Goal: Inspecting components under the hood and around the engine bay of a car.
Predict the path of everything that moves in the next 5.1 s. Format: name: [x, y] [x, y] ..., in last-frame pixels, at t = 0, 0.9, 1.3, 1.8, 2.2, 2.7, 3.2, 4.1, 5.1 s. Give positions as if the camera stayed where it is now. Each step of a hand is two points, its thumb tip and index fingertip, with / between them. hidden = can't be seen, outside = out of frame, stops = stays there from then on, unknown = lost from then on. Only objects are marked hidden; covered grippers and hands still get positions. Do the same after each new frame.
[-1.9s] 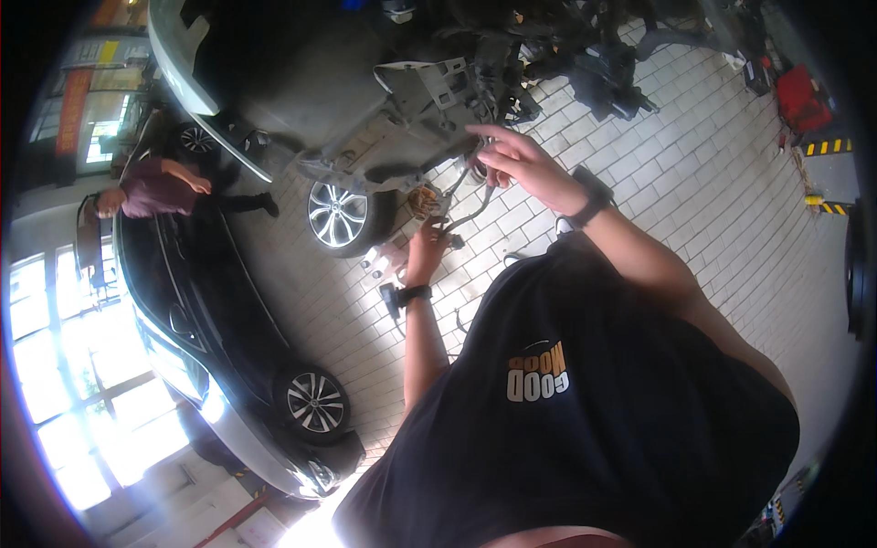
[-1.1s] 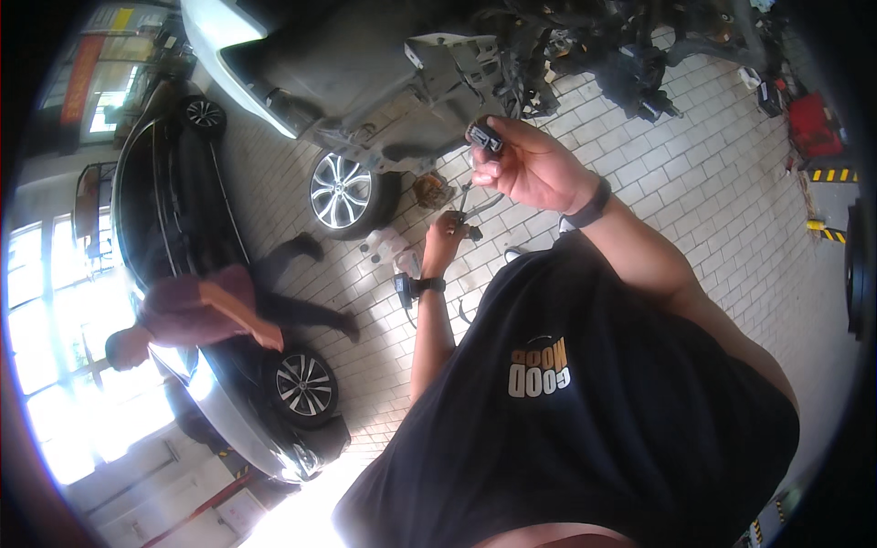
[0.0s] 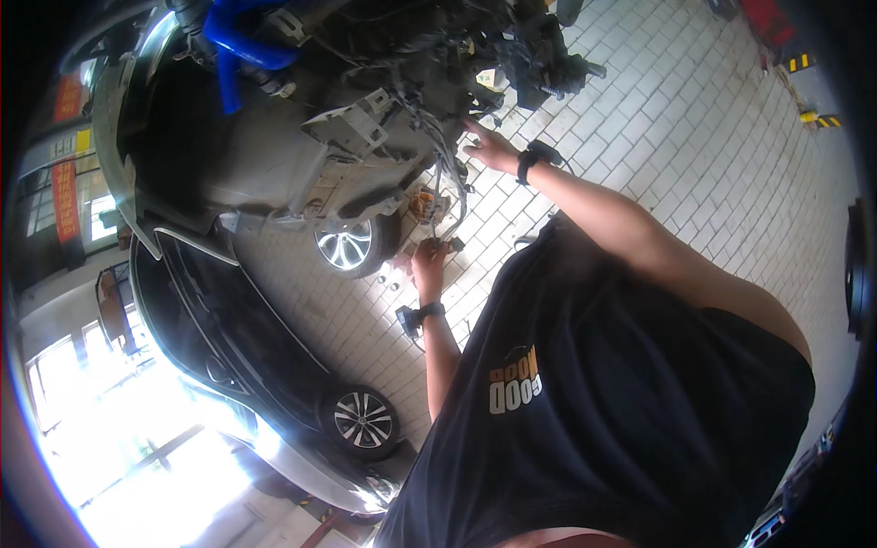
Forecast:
black wiring harness with connectors: [459, 205] [490, 131] [490, 131] [490, 131] [490, 131] hidden hidden hidden hidden
left hand: [445, 247]/[440, 242] [504, 171]/[481, 153] [462, 156]/[465, 149] [483, 128]/[485, 110] [457, 129]/[462, 112] [585, 80]/[591, 73] outside outside unknown
right hand: [464, 149]/[466, 120] [633, 163]/[632, 143] [690, 197]/[693, 178] [705, 186]/[705, 165] [760, 230]/[762, 215] [781, 207]/[781, 193] [816, 199]/[818, 192] unknown

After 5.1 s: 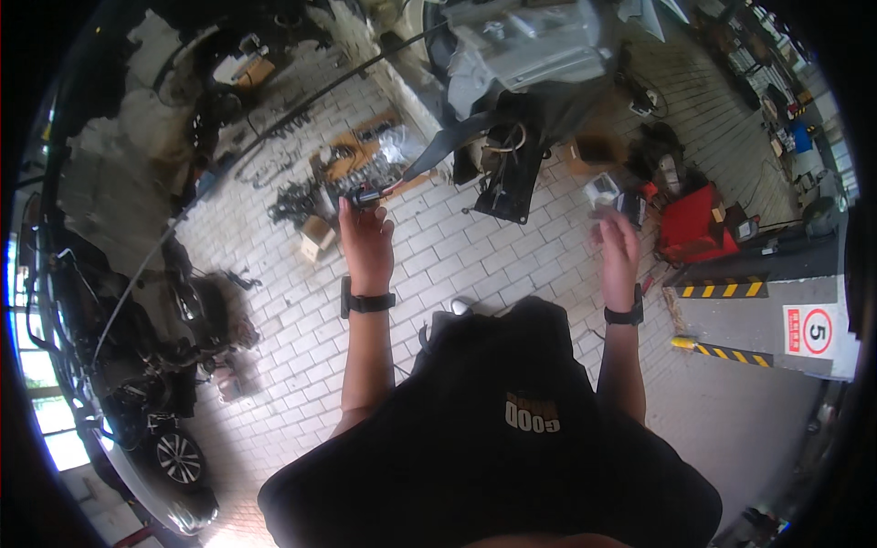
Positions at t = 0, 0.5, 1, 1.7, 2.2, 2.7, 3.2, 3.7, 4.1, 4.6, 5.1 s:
black sleeved cable with plug: [386, 189] [422, 225] [413, 224] stops
black control module with bracket: [510, 181] [510, 181] [510, 181] [512, 178] [494, 187] [503, 198] [510, 197] [515, 190] [505, 192] [507, 191] [507, 200]
left hand: [342, 205]/[364, 193] [383, 254]/[402, 236] [463, 262]/[459, 240] [497, 230]/[494, 214] [470, 258]/[461, 245] [476, 266]/[466, 243] [474, 264]/[469, 241] [480, 241]/[470, 226] [474, 249]/[462, 229] [477, 248]/[461, 233] [473, 265]/[470, 241]
right hand: [606, 223]/[599, 209] [535, 202]/[533, 191] [556, 174]/[547, 170] [544, 157]/[540, 140] [541, 162]/[530, 151] [554, 174]/[547, 163] [564, 177]/[555, 165] [565, 168]/[556, 158] [556, 169]/[546, 161] [557, 161]/[548, 152] [556, 161]/[549, 152]

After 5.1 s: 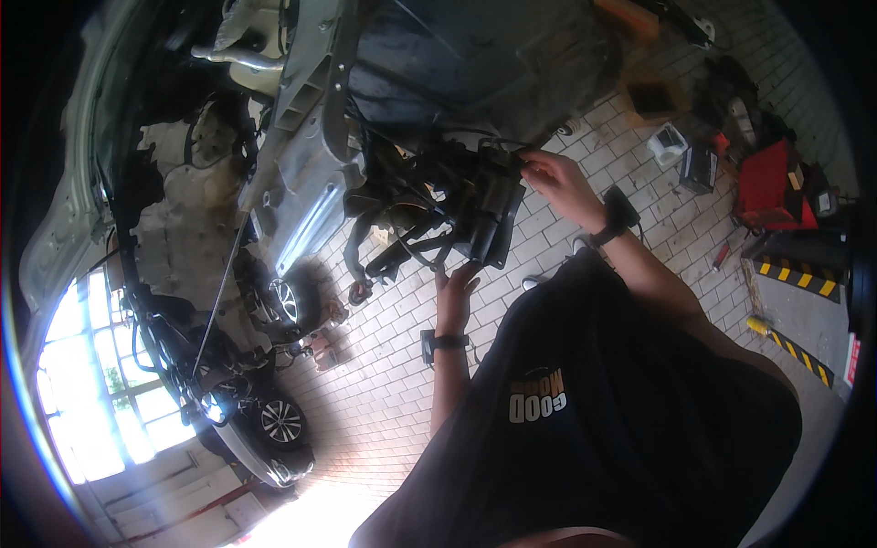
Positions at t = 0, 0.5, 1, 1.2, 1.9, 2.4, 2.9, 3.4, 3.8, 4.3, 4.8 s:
left hand: [473, 278]/[466, 255] [459, 273]/[442, 258] [457, 267]/[444, 251] [451, 269]/[445, 253] [480, 332]/[485, 329] [471, 332]/[476, 328] [492, 344]/[494, 339] [473, 358]/[472, 356] [502, 395]/[503, 393] [475, 408]/[476, 403] [460, 407]/[462, 402]
right hand: [526, 174]/[522, 160] [499, 162]/[492, 151] [519, 146]/[514, 137] [545, 138]/[539, 127] [558, 116]/[548, 106] [535, 113]/[526, 106] [560, 114]/[551, 108] [534, 182]/[528, 179] [509, 251]/[505, 249] [409, 322]/[403, 319] [277, 306]/[273, 299]

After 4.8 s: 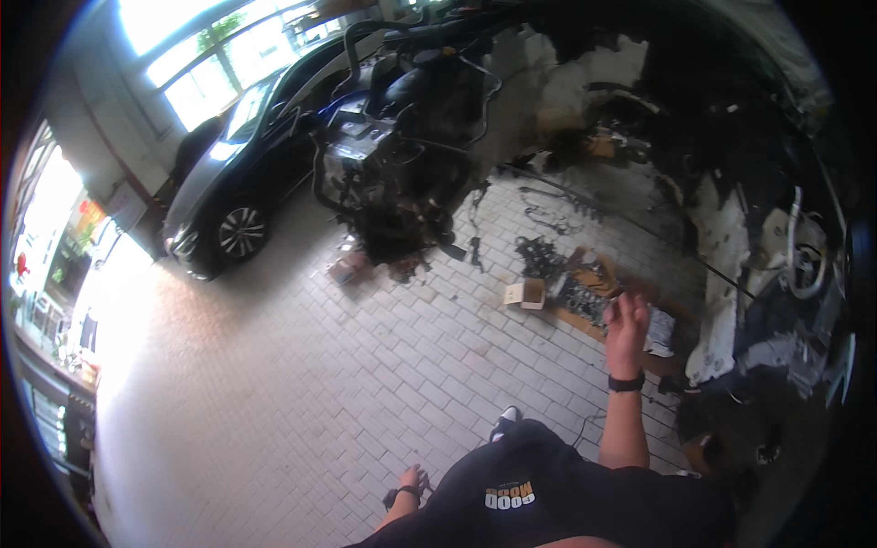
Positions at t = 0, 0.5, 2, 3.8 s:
long thin black cable: [603, 208] [549, 205] [527, 198] [614, 294]
left hand: [417, 466]/[418, 463] [406, 286]/[421, 279] [470, 164]/[479, 167] [436, 154]/[435, 161]
right hand: [626, 296]/[622, 284] [675, 274]/[665, 260] [715, 279]/[702, 282] [678, 282]/[674, 275]

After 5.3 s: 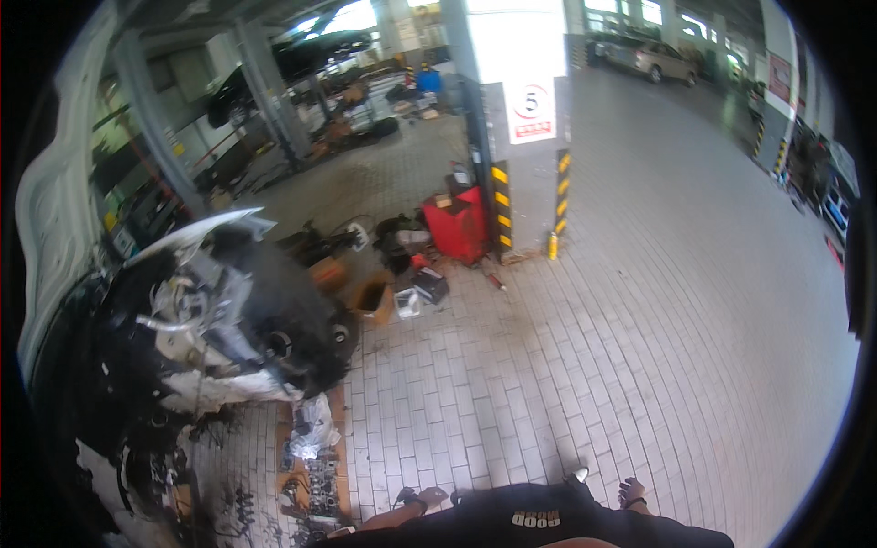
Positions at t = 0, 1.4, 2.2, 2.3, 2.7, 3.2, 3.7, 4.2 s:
left hand: [442, 501]/[442, 499] [598, 260]/[598, 267] [589, 222]/[591, 224] [587, 217]/[589, 219] [568, 158]/[568, 163] [555, 169]/[557, 172] [536, 149]/[539, 152] [504, 131]/[505, 134]
right hand: [631, 476]/[625, 477] [719, 335]/[715, 338] [663, 186]/[661, 188] [664, 188]/[661, 191] [666, 194]/[665, 199] [610, 141]/[608, 142] [585, 126]/[585, 128] [571, 125]/[571, 127]

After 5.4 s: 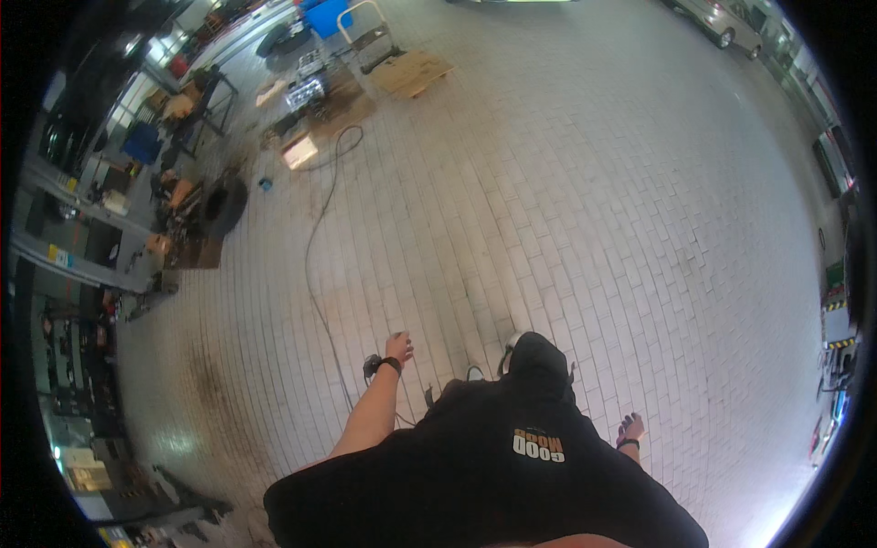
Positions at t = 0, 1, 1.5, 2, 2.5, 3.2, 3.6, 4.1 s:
left hand: [406, 331]/[407, 333] [449, 173]/[449, 180] [447, 76]/[446, 82] [439, 67]/[441, 72] [410, 22]/[413, 26] [403, 18]/[405, 21] [397, 13]/[399, 16] outside
right hand: [637, 413]/[632, 411] [601, 142]/[599, 147] [595, 135]/[593, 138] [517, 7]/[516, 10] [533, 27]/[535, 31] outside stops

